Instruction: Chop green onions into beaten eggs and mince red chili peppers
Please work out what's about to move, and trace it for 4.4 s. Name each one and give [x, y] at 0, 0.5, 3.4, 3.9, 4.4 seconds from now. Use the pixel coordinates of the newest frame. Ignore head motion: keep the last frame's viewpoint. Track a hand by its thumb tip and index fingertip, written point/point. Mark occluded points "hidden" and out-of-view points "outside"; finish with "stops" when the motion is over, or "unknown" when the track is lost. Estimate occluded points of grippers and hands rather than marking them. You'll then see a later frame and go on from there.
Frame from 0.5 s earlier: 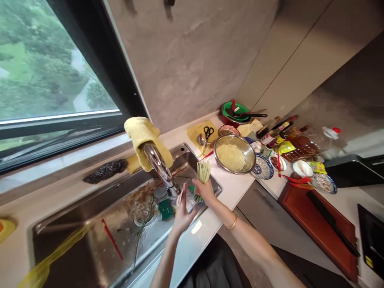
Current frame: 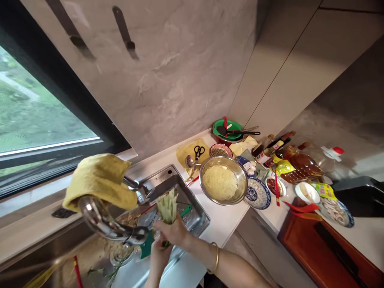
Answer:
bunch of green onions: [167, 213] [172, 213] [233, 123] hidden hidden
small stainless steel bowl: hidden hidden hidden [201, 130] [182, 152]
green plastic basin with utensils: [227, 130] [227, 130] [233, 112] [227, 128] [227, 128]
right hand: [156, 215]/[163, 222] [174, 215]/[179, 219] [245, 114]/[248, 114] unknown

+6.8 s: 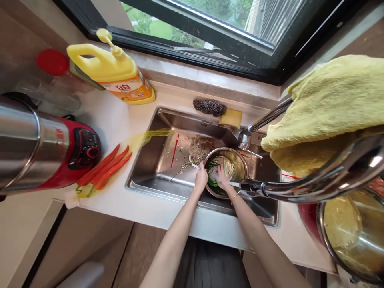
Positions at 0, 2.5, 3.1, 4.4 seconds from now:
bunch of green onions: [218, 174] [223, 174] [223, 172] [226, 173]
left hand: [206, 170]/[202, 161] [222, 186]/[221, 173] [228, 186]/[223, 168] [225, 170]/[232, 161]
right hand: [220, 172]/[223, 165] [226, 172]/[226, 165] [227, 165]/[229, 158] [221, 177]/[228, 168]

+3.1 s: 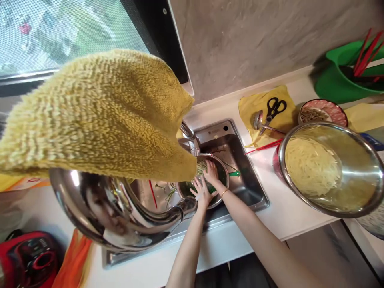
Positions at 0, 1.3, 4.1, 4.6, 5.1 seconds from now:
bunch of green onions: [204, 181] [207, 180] [211, 182] [213, 185] [209, 176]
left hand: [215, 191]/[201, 177] [202, 179]/[204, 167] unknown
right hand: [204, 172]/[203, 164] [206, 186]/[209, 173] [197, 181]/[195, 172] [204, 191]/[197, 178] [206, 188]/[203, 171]

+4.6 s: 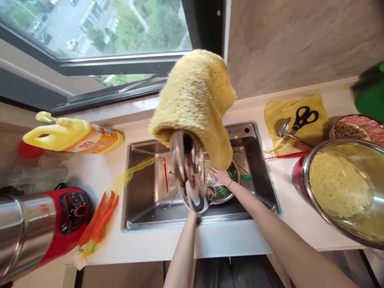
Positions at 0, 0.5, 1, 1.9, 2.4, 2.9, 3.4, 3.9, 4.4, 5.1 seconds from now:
bunch of green onions: [223, 182] [219, 174] [220, 174] [220, 171] [217, 174] [222, 172] [220, 171] [220, 169] [219, 169] [209, 176]
right hand: [213, 186]/[208, 172] [215, 183]/[215, 167] [210, 173]/[209, 163] [211, 173]/[211, 170] [209, 168]/[210, 157] [212, 170]/[211, 161] [210, 180]/[209, 163] [211, 178]/[211, 166] [206, 174]/[203, 169] [221, 163]/[220, 164]

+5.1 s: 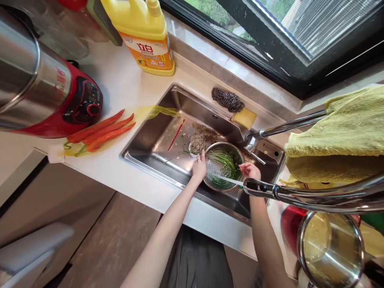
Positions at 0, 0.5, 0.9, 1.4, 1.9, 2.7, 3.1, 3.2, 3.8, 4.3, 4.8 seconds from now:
left hand: [201, 165]/[203, 150] [202, 165]/[203, 150] [201, 163]/[203, 149] [204, 163]/[203, 149] [205, 163]/[203, 149] [204, 163]/[203, 149] [204, 163]/[203, 150] [203, 163]/[203, 149] [212, 168]/[215, 161] stops
right hand: [243, 164]/[241, 163] [233, 162]/[230, 159] [220, 164]/[219, 157] [236, 159]/[232, 153] [227, 162]/[227, 156] [220, 170]/[220, 162] [224, 159]/[224, 159] [223, 160]/[223, 160] [222, 164]/[223, 165] [221, 163]/[221, 164] [253, 164]/[249, 161]

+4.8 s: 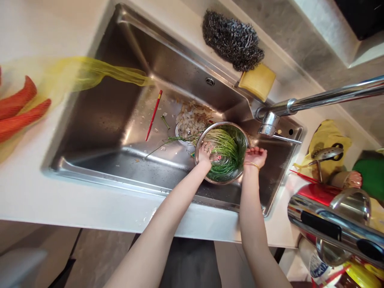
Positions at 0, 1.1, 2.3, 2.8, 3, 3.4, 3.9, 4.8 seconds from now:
bunch of green onions: [227, 152] [227, 152] [230, 152] [229, 157] [229, 161] [265, 193] [363, 238] outside
left hand: [210, 157]/[214, 147] [212, 154]/[210, 151] [214, 160]/[211, 156] [214, 160]/[209, 151] [223, 175]/[216, 155] [246, 199]/[245, 176] [272, 194]/[274, 192] [226, 185]/[227, 175]
right hand: [262, 148]/[256, 145] [215, 150]/[215, 133] [218, 141]/[217, 133] [217, 140]/[217, 139] [223, 152]/[224, 154] [294, 189]/[288, 200] outside unknown

